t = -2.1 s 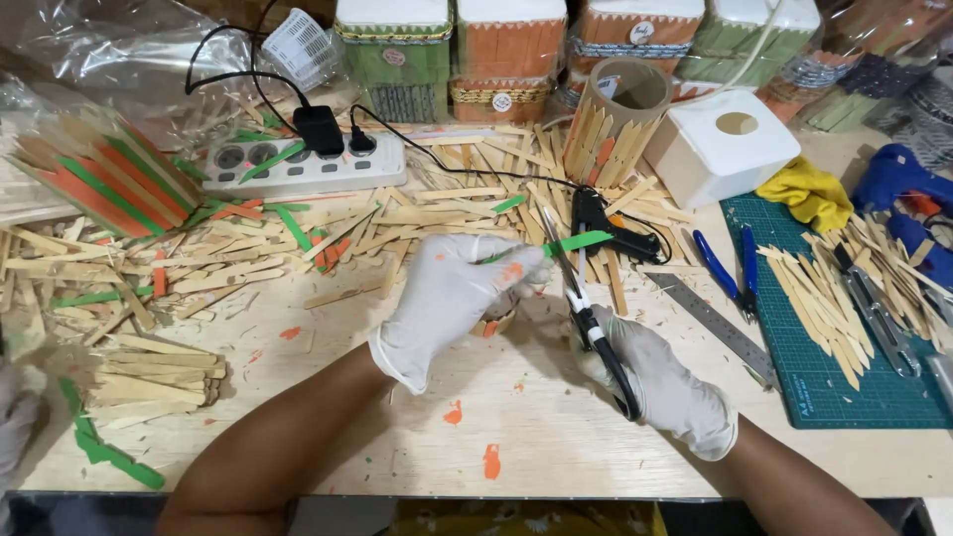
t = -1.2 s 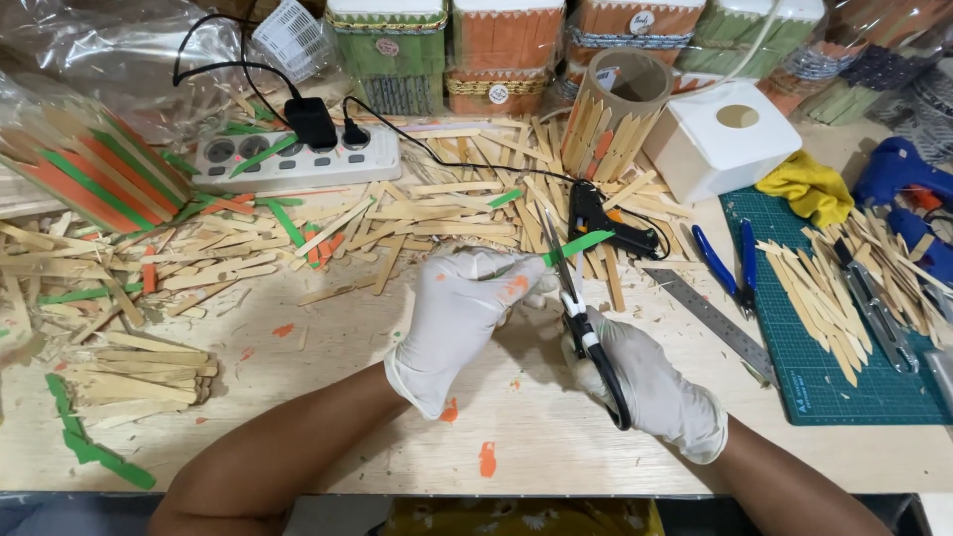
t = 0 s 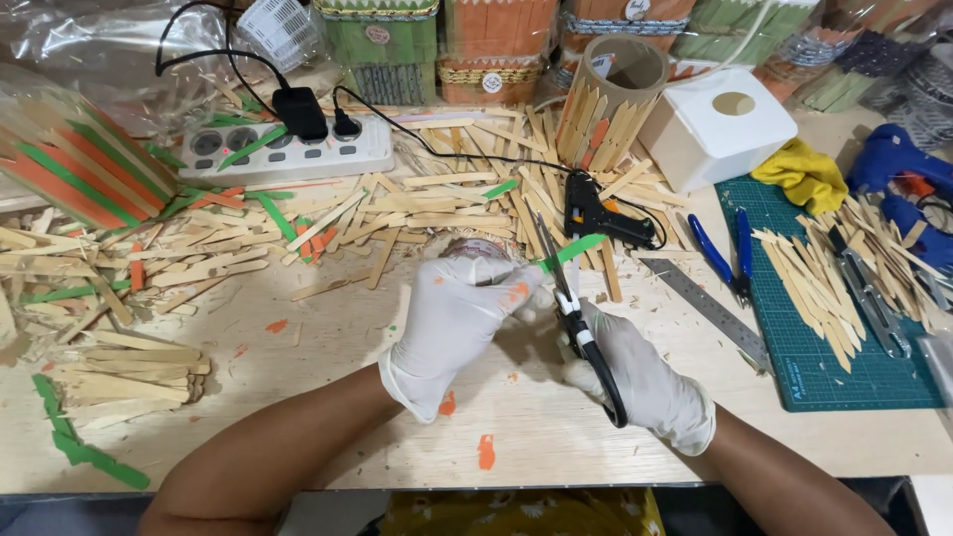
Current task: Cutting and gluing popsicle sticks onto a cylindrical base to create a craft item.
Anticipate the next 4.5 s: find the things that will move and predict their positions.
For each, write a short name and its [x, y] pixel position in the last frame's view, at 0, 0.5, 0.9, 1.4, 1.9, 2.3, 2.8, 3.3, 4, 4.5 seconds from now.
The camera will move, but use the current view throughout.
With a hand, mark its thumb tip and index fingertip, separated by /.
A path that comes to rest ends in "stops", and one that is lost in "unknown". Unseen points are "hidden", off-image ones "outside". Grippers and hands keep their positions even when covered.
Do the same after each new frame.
left hand: [547, 272]/[544, 273] [559, 287]/[548, 277] [549, 290]/[539, 284] [545, 289]/[543, 286] [544, 272]/[535, 268] [542, 270]/[546, 263] [556, 285]/[552, 268] stops
right hand: [544, 371]/[564, 350] [555, 371]/[569, 358] [555, 363]/[574, 355] [552, 372]/[573, 352] [549, 336]/[572, 347] [549, 371]/[572, 343] [556, 356]/[572, 340] [546, 363]/[563, 348] stops

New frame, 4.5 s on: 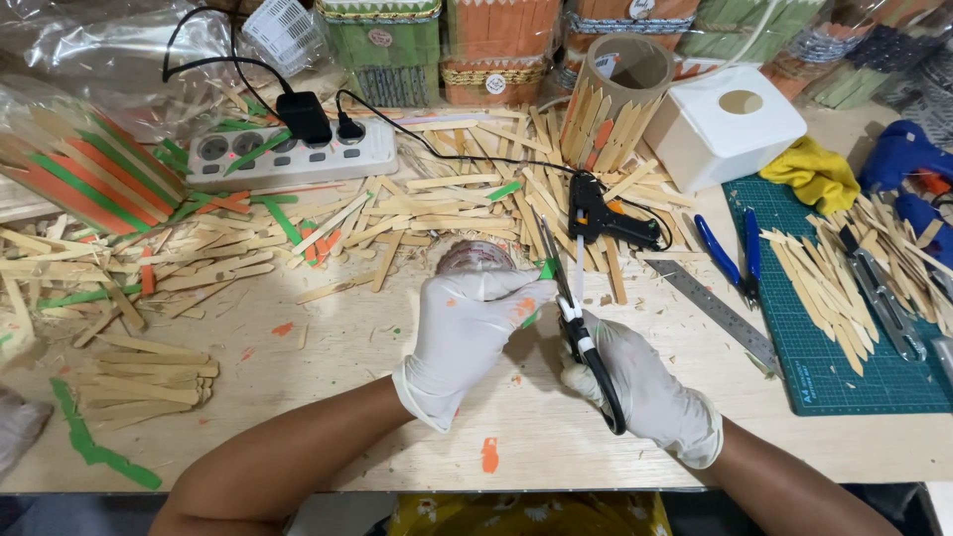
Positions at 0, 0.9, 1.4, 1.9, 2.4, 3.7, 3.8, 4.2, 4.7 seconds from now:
black and white scissors: [578, 325] [572, 329] [579, 329] [601, 292] [598, 300] [582, 348] [581, 348] [579, 345] [580, 340]
green popsicle stick: [542, 277] [533, 292] [541, 295] [540, 278] [533, 270] [557, 298] [557, 298] [555, 297] [545, 298]
left hand: [558, 295]/[542, 275] [547, 295]/[536, 285] [549, 299]/[541, 294] [558, 294]/[559, 292] [525, 263]/[538, 297] [554, 308]/[556, 309] [555, 311]/[555, 305] [546, 312]/[550, 298] [548, 312]/[551, 307]
right hand: [554, 365]/[569, 354] [541, 369]/[562, 363] [551, 367]/[574, 366] [571, 325]/[582, 348] [557, 334]/[569, 348] [558, 388]/[562, 385] [567, 388]/[569, 375] [568, 391]/[566, 371] [562, 375]/[566, 351]

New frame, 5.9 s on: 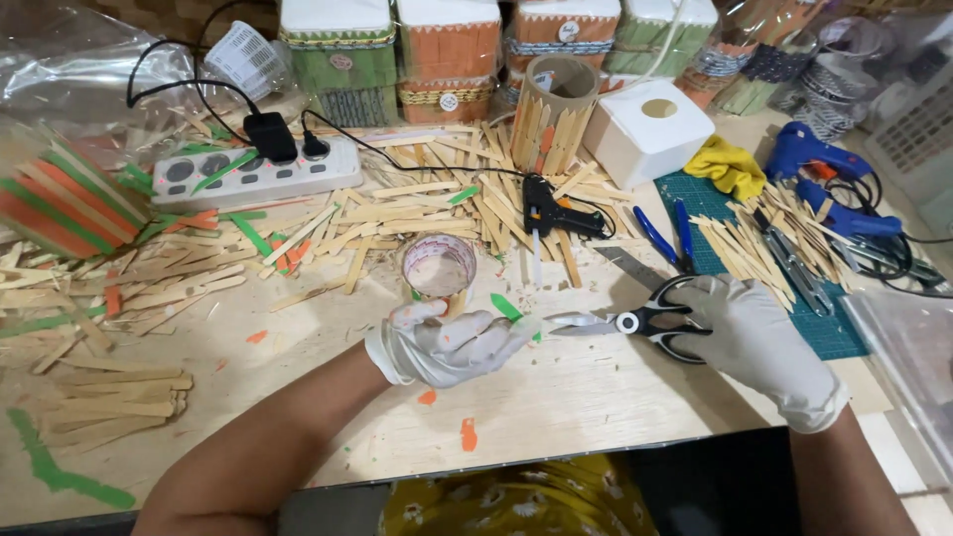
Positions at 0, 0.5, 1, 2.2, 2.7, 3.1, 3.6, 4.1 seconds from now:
black and white scissors: [640, 322] [670, 308] stops
green popsicle stick: [509, 310] [518, 319] [545, 251] [548, 219] [488, 174] [487, 174] [486, 198] [487, 205]
black hot glue gun: [552, 213] [552, 213] [552, 213] [552, 213] [545, 207] [571, 179] [562, 206] [556, 210]
left hand: [522, 334]/[535, 321] [515, 341]/[530, 345] [433, 236]/[453, 211] [529, 223]/[528, 227] [474, 185]/[474, 184] [472, 191]/[471, 186] [484, 207]/[481, 205] [484, 214]/[478, 212]
right hand: [671, 337]/[665, 295] [550, 355]/[548, 340] [548, 287]/[549, 279] [571, 219]/[575, 219] [557, 234]/[563, 187] [584, 205]/[573, 174] [554, 229]/[563, 241] [559, 233]/[565, 244]

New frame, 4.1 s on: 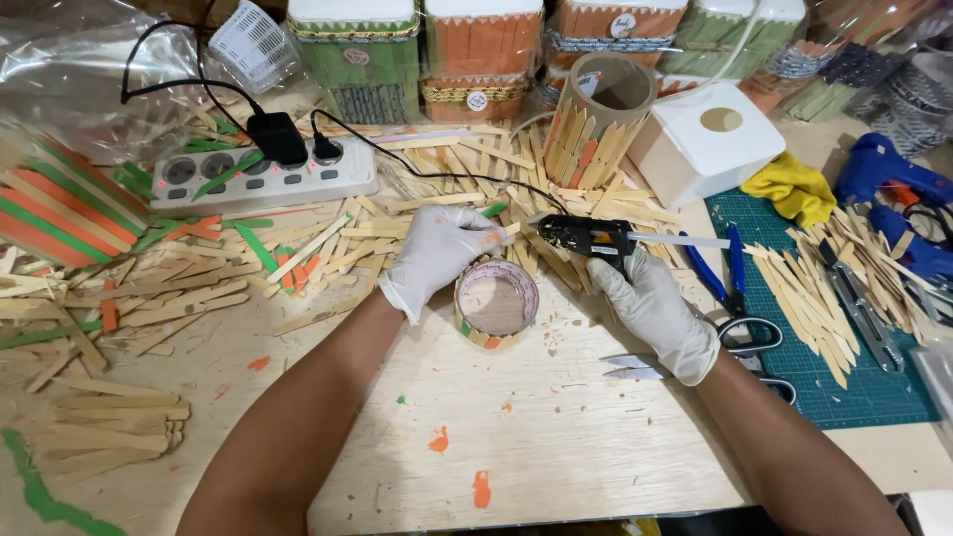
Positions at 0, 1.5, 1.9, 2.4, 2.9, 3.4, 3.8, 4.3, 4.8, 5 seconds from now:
green popsicle stick: [511, 229] [511, 233] [510, 234] [509, 228] [507, 205] [603, 269] [634, 272] [608, 267] [559, 282] [557, 279]
short cylinder base with colored sticks: [496, 304] [496, 304] [496, 304] [496, 304] [496, 304] [496, 304] [514, 338] [541, 290] [548, 277] [547, 277]
black hot glue gun: [588, 237] [586, 241] [580, 243] [571, 245] [608, 218] [619, 246] stops
left hand: [507, 240]/[501, 236] [508, 244]/[501, 237] [509, 244]/[501, 238] [507, 239]/[499, 235] [498, 217]/[495, 222] [579, 281]/[579, 285] [556, 318]/[560, 300] [543, 336]/[530, 306] [556, 325]/[554, 298] [557, 326]/[554, 296]
right hand: [591, 264]/[596, 275] [582, 267]/[589, 269] [578, 266]/[593, 260] [568, 274]/[583, 249] [632, 259]/[631, 208] [592, 279]/[581, 263] [609, 267]/[607, 282] [605, 274]/[612, 267] [574, 294]/[582, 280] [573, 294]/[582, 283]

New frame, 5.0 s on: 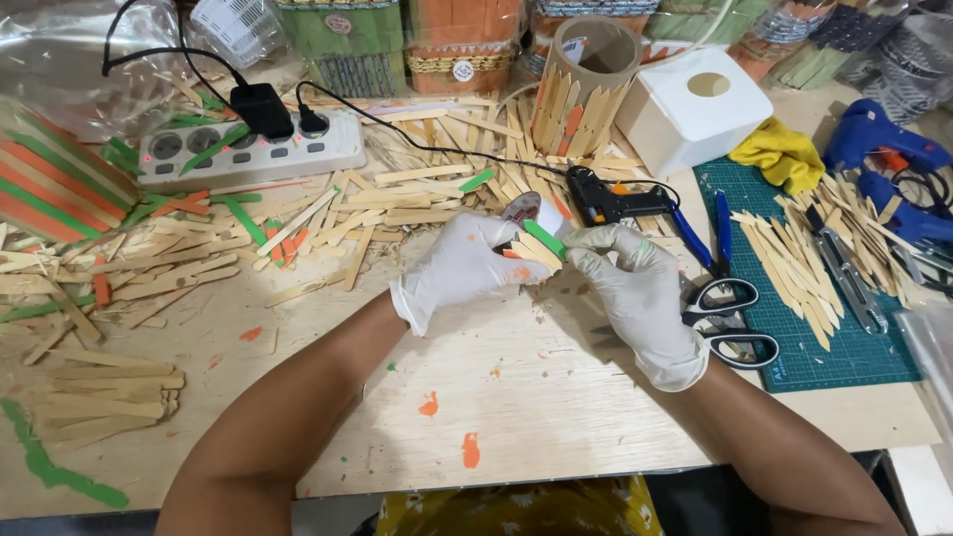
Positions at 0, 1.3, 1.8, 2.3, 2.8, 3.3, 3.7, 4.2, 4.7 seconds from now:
green popsicle stick: [543, 237] [541, 240] [543, 242] [540, 239] [539, 240] [536, 248] [534, 248] [533, 245] [534, 256]
short cylinder base with colored sticks: [533, 235] [533, 240] [538, 236] [536, 237] [535, 235] [523, 256] stops
left hand: [544, 284]/[541, 256] [540, 277]/[541, 253] [532, 261]/[526, 245] [542, 264]/[534, 250] [534, 265]/[524, 245] [527, 274]/[516, 262] [536, 270]/[482, 259] [537, 275]/[486, 270] [525, 272]/[503, 266]
right hand: [559, 252]/[568, 240] [556, 265]/[568, 254] [566, 243]/[572, 235] [556, 264]/[581, 251] [554, 272]/[577, 257] [543, 276]/[541, 254] [559, 273]/[554, 259] [552, 270]/[541, 261] [543, 271]/[541, 259]

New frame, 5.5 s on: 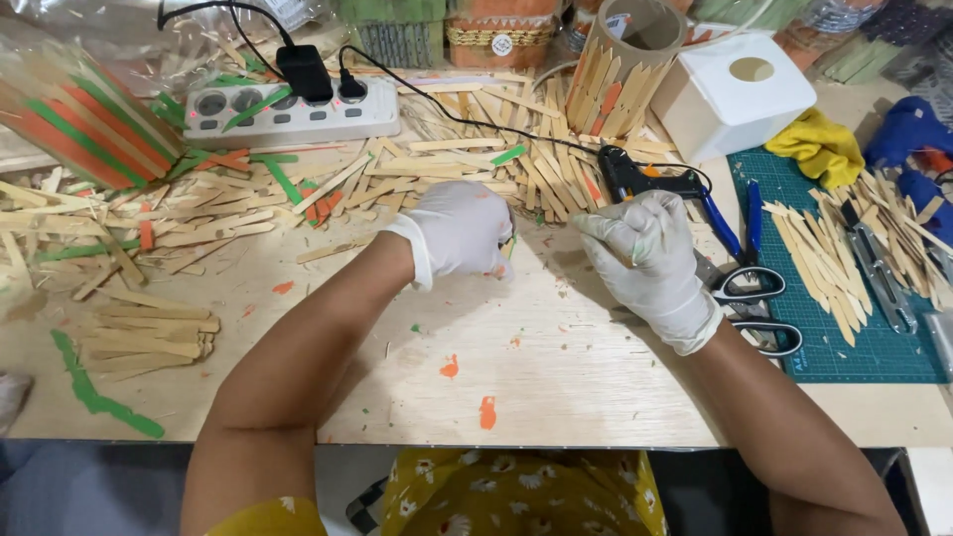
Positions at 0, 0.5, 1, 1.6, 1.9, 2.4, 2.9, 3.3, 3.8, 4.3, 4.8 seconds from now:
green popsicle stick: [503, 251] [463, 266] [465, 265] [505, 254] [527, 248] [545, 274] [553, 272] [556, 271] [558, 271] [524, 273] [490, 275]
short cylinder base with colored sticks: [500, 243] [474, 236] [475, 234] [494, 234] [513, 243] [526, 274] [530, 273] [531, 272] [534, 271] [503, 232] [479, 243]
left hand: [505, 276]/[489, 252] [449, 193]/[453, 175] [469, 189]/[468, 185] [494, 282]/[491, 248] [495, 258]/[503, 236] [512, 285]/[527, 263] [522, 281]/[533, 260] [526, 279]/[537, 259] [529, 275]/[543, 254] [501, 257]/[498, 238] [427, 198]/[438, 184]
right hand: [585, 234]/[580, 223] [562, 246]/[547, 230] [528, 286]/[506, 249] [590, 230]/[590, 226] [590, 233]/[596, 214] [548, 292]/[555, 234] [549, 280]/[556, 253] [546, 282]/[558, 246] [549, 284]/[562, 250] [596, 218]/[584, 202] [580, 235]/[579, 236]

